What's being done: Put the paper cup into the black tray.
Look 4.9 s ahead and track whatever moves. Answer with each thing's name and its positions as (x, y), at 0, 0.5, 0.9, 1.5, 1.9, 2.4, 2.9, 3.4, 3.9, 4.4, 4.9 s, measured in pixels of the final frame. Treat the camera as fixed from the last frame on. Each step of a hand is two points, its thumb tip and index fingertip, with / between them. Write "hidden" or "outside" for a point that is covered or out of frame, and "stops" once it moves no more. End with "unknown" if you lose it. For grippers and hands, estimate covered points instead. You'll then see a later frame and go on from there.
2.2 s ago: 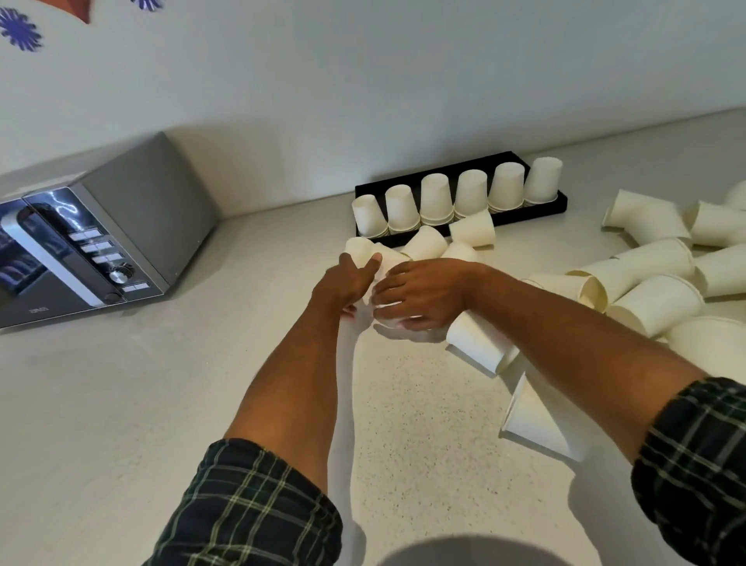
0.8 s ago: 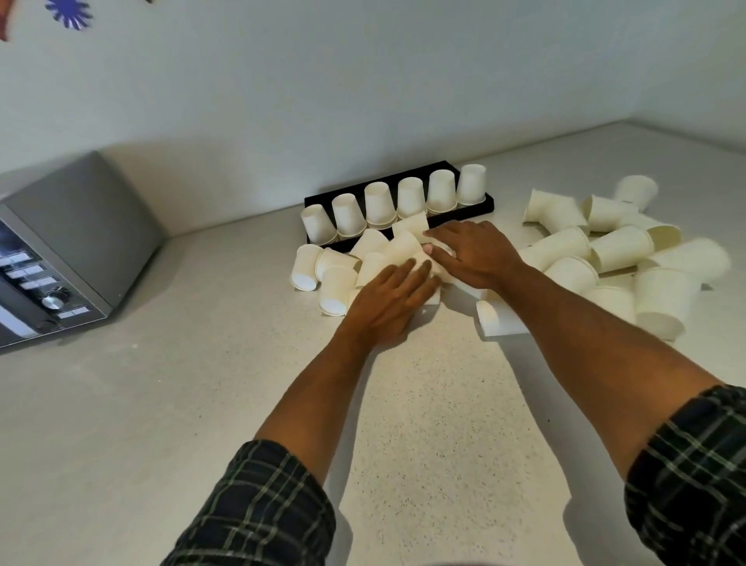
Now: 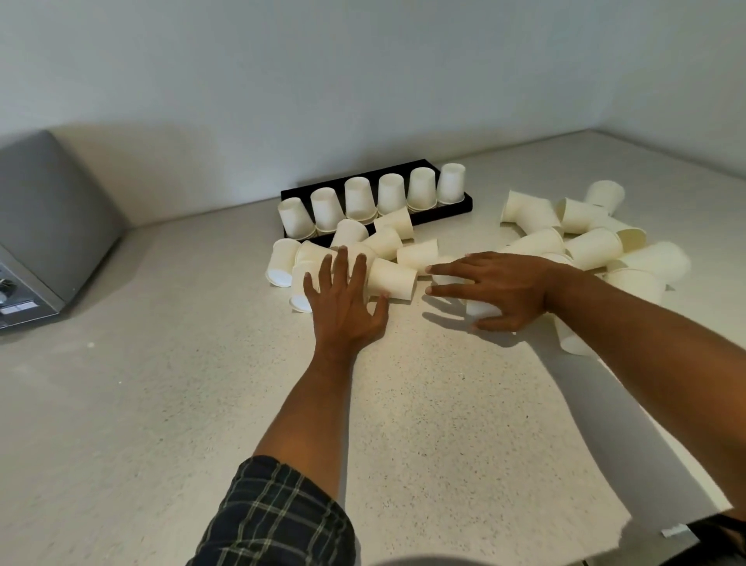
white paper cup: hidden (368, 283) (371, 280) (387, 278) (393, 272) (385, 218) (416, 167) (427, 180) stops
white paper cup: (392, 280) (392, 280) (405, 263) (415, 270) (419, 258) (428, 213) (465, 153) (456, 163) (452, 171) (453, 180) (453, 180)
left hand: (383, 298)/(360, 260) (376, 286)/(362, 253) (377, 288)/(366, 251) (403, 290)/(387, 256) (397, 285)/(393, 249) (395, 218)/(380, 189) (420, 167)/(412, 142) (421, 173)/(422, 160) (423, 187)/(426, 168) (447, 201)/(440, 183) (530, 253)/(532, 212)
right hand: (467, 327)/(428, 283) (430, 271)/(428, 240) (433, 252)/(433, 238) (409, 272)/(423, 244) (415, 275)/(426, 242) (419, 222)/(443, 196) (457, 158)/(483, 138) (457, 161)/(472, 139) (466, 172)/(466, 148) (466, 183)/(467, 158) (526, 216)/(533, 203)

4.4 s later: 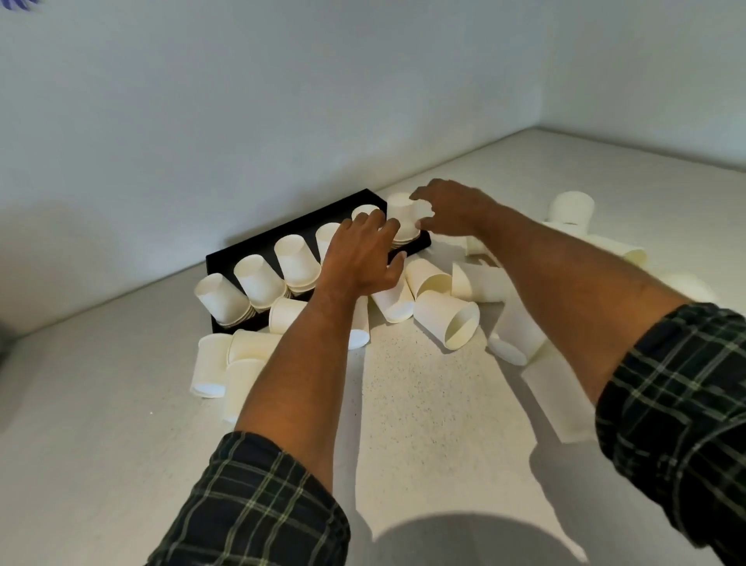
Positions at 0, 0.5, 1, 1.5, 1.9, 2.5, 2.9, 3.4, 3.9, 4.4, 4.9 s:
white paper cup: (645, 359) (645, 359) (645, 359) (645, 359) (645, 359) (645, 359) (583, 321) (701, 306) outside outside outside
left hand: (401, 253)/(388, 230) (519, 320)/(508, 261) (608, 448)/(644, 376) (580, 387)/(605, 336) (523, 359)/(514, 327) (550, 332)/(517, 301) (613, 347)/(572, 288) (702, 330)/(685, 275) outside outside outside
right hand: (419, 223)/(413, 192) (500, 261)/(503, 242) (574, 235)/(609, 224) (609, 249)/(647, 259) (545, 265)/(572, 258) (554, 254)/(571, 249) (583, 280)/(589, 285) (713, 267)/(716, 281) outside outside outside

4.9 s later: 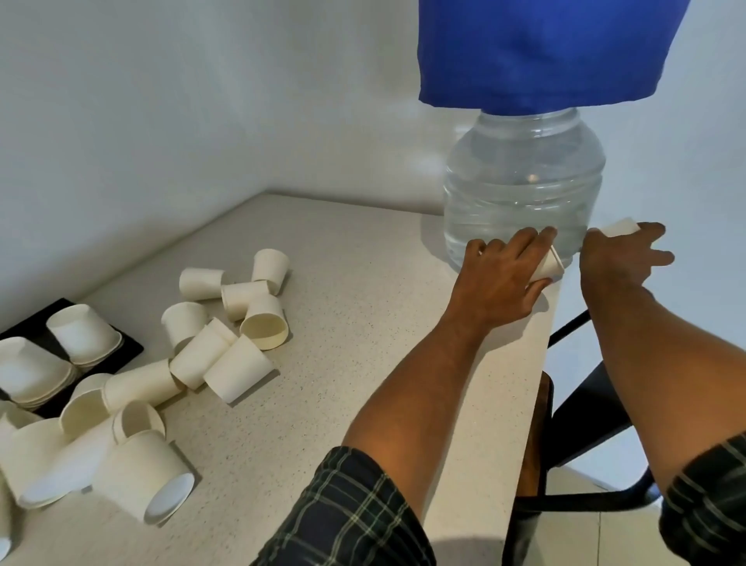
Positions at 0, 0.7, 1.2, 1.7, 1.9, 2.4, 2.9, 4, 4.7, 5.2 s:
white paper cup: (545, 265) (492, 265) (272, 297) outside outside outside outside (10, 368) stops
white paper cup: (618, 230) (595, 225) (364, 270) (131, 280) (69, 280) (64, 324) (71, 334) stops
white paper cup: (145, 476) (145, 476) (145, 476) (145, 476) (145, 476) (145, 476) (145, 476) (95, 562) outside outside
left hand: (545, 280)/(539, 231) (498, 282)/(482, 224) (319, 297)/(281, 260) (43, 336)/outside outside outside outside (111, 530)/(89, 486) outside outside
right hand: (599, 237)/(635, 233) (574, 236)/(624, 209) (342, 285)/(380, 237) (106, 299)/(133, 239) (45, 289)/(69, 240) (44, 313)/(45, 298) (79, 345)/(63, 310) (102, 468)/(89, 458) outside outside

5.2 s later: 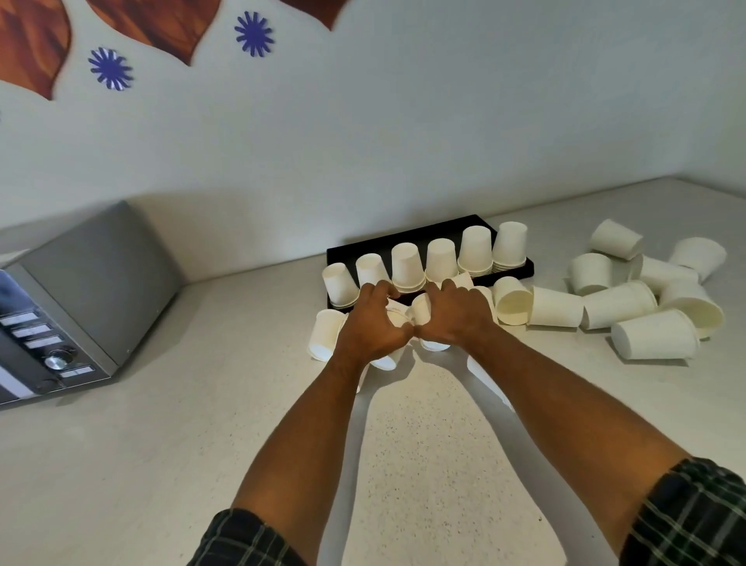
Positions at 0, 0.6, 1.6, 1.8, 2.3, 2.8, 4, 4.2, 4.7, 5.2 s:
white paper cup: (390, 344) (391, 349) (343, 277) (340, 276) (328, 282) (297, 268) (325, 252) (342, 278) stops
white paper cup: (429, 320) (433, 311) (370, 243) (366, 241) (366, 267) hidden hidden (367, 275) (368, 271) (369, 267)
left hand: (414, 324)/(398, 295) (414, 332)/(406, 295) (347, 262)/(324, 248) (353, 272)/(329, 254) (323, 264)/(298, 252) (315, 258)/(285, 258) (344, 259)/(320, 238) (344, 270)/(334, 265) (420, 305)/(401, 283) (432, 383)/(454, 343)
right hand: (409, 328)/(429, 292) (425, 314)/(428, 287) (359, 243)/(365, 217) (355, 241)/(362, 215) (350, 257)/(357, 228) (343, 274)/(336, 270) (345, 275)/(346, 263) (357, 266)/(352, 253) (424, 272)/(434, 262) (455, 328)/(468, 286)

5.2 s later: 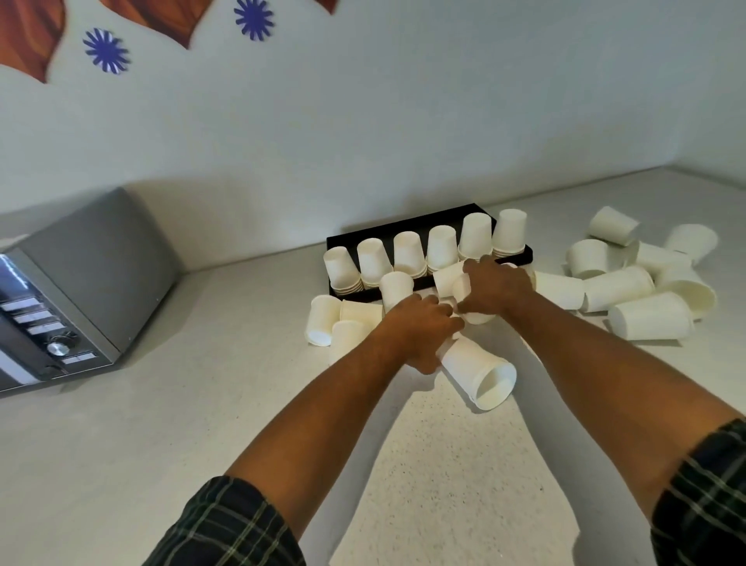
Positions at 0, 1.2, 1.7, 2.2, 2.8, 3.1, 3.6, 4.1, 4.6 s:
white paper cup: (441, 338) (403, 222) (414, 247) stops
white paper cup: (472, 296) (456, 210) (443, 240) (443, 244) (443, 244) (443, 244) (443, 244) (443, 244) hidden
white paper cup: (396, 288) (396, 288) (396, 288) (396, 288) (406, 284) (407, 280) (417, 280) (435, 249) (446, 218)
white paper cup: (450, 280) (450, 280) (450, 280) (450, 280) (449, 287) (451, 296) (458, 294) (483, 254) (547, 194)
left hand: (435, 365)/(456, 326) (406, 221)/(394, 201) (410, 235)/(409, 233) (426, 256)/(418, 235) (423, 293)/(404, 266) (426, 296)/(409, 271) (426, 295)/(410, 264) (439, 268)/(422, 236) (452, 229)/(426, 199)
right hand: (456, 312)/(469, 271) (452, 213)/(467, 183) (449, 232)/(449, 229) (451, 256)/(449, 236) (460, 309)/(454, 264) (461, 315)/(459, 274) (465, 311)/(462, 271) (472, 272)/(489, 226) (531, 202)/(567, 171)

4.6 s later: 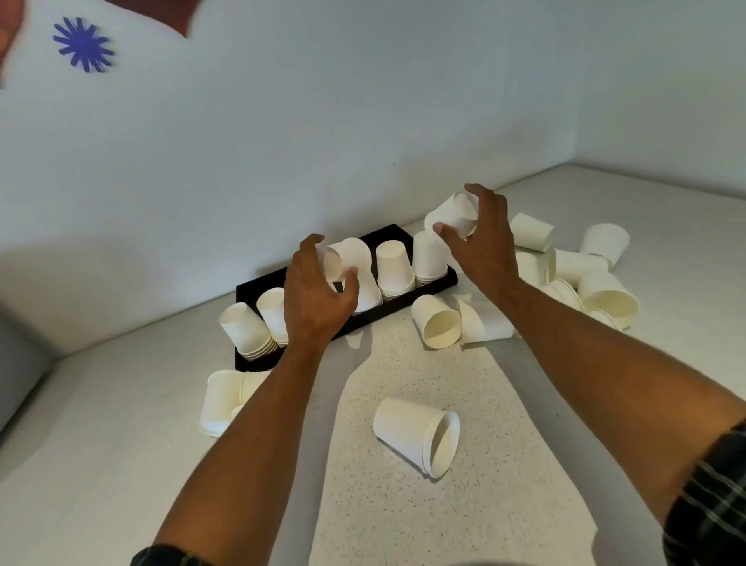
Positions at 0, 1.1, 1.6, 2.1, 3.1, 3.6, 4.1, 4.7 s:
white paper cup: (347, 259) (360, 283) (360, 283) (360, 283) hidden hidden hidden hidden
white paper cup: (451, 217) (433, 250) stops
white paper cup: (485, 321) (485, 321) (505, 322) (478, 291) (359, 230) (342, 244) (367, 281) (358, 285)
white paper cup: (544, 310) (544, 310) (548, 329) (523, 292) (403, 223) (392, 255) (393, 262) (393, 262)
white paper cup: (589, 345) (589, 345) (589, 345) (589, 345) (589, 345) (589, 345) (589, 345) (564, 419)
left hand: (356, 271)/(321, 239) (441, 272)/(428, 253) (509, 346)/(498, 310) (490, 307)/(471, 270) (367, 229)/(348, 211) (350, 239)/(325, 222) (368, 276)/(358, 268) (460, 395)/(398, 411)
right hand: (438, 227)/(469, 189) (475, 269)/(479, 257) (533, 329)/(503, 291) (505, 314)/(497, 267) (396, 222)/(411, 202) (388, 250)/(392, 238) (430, 289)/(434, 278) (549, 434)/(520, 388)

